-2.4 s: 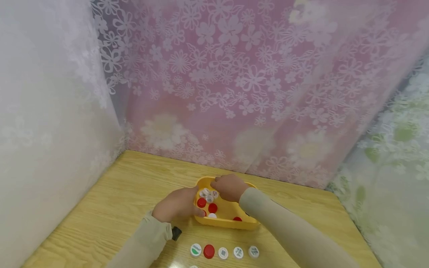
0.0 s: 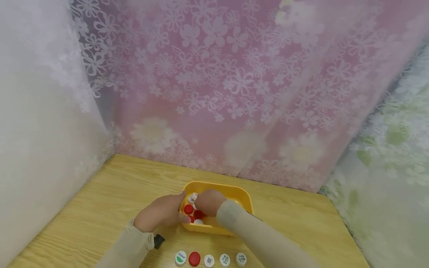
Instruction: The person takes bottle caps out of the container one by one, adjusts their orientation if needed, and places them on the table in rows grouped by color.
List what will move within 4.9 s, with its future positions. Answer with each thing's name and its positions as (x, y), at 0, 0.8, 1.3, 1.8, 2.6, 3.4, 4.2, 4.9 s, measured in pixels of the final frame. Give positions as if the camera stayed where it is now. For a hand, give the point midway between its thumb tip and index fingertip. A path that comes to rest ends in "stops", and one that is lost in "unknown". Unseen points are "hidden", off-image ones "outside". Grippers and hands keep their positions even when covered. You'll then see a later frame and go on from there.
right hand: (208, 211) (210, 212) (209, 223) outside outside outside (208, 207) (205, 208)

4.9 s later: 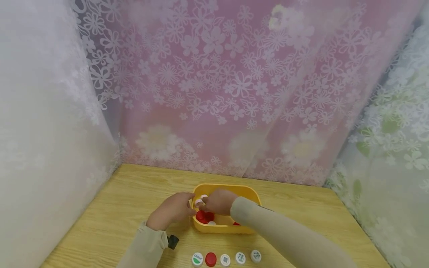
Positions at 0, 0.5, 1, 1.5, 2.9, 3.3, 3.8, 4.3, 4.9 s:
white cap with QR code: hidden hidden hidden hidden (225, 222) (227, 229) outside outside outside
left hand: (201, 204) (202, 204) (206, 207) (208, 210) (208, 208) stops
right hand: (214, 209) (222, 216) (222, 214) (221, 214) (227, 223) (229, 234) outside outside outside

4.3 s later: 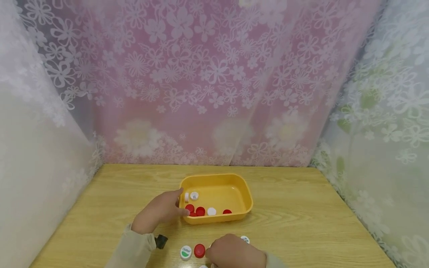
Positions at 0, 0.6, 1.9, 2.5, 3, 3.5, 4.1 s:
right hand: (217, 267) (219, 264) (218, 198) (215, 211) (214, 211) (216, 208) (215, 206)

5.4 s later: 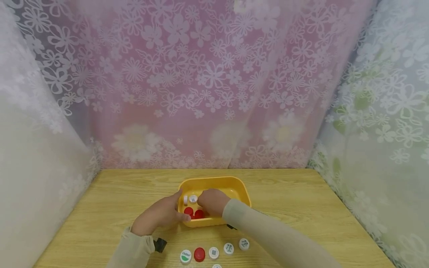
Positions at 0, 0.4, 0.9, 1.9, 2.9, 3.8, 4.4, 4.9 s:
plain white cap: hidden hidden (204, 222) (233, 264) stops
right hand: (208, 210) (207, 210) (207, 223) (234, 266) (204, 230) (199, 195) (195, 200) (194, 203)

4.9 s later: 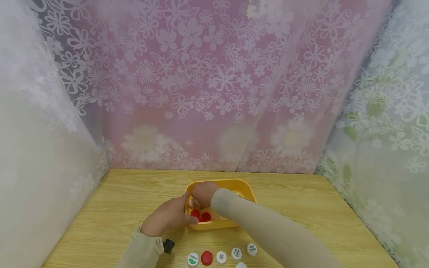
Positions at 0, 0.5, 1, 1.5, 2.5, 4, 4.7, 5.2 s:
white cap with QR code: hidden (197, 203) (203, 201) (211, 206) (258, 261) hidden (256, 264) (256, 264)
red bottle cap: (207, 258) (207, 258) (207, 258) (207, 258) (207, 258) (205, 255) (208, 223) (210, 203)
right hand: (201, 205) (206, 207) (207, 202) (213, 210) (257, 263) (207, 256) (207, 201) (201, 201)

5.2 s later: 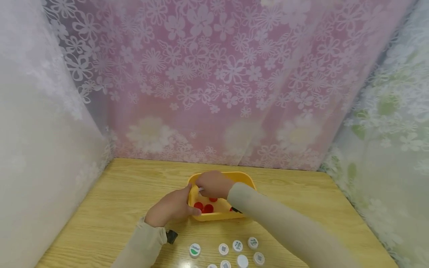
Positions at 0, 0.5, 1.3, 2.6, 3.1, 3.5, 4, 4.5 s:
white cap with QR code: (200, 189) (209, 237) hidden (206, 244) (205, 244) (207, 245) stops
right hand: (205, 194) (213, 236) (208, 236) (209, 246) (212, 245) (214, 237) (221, 194) (216, 195)

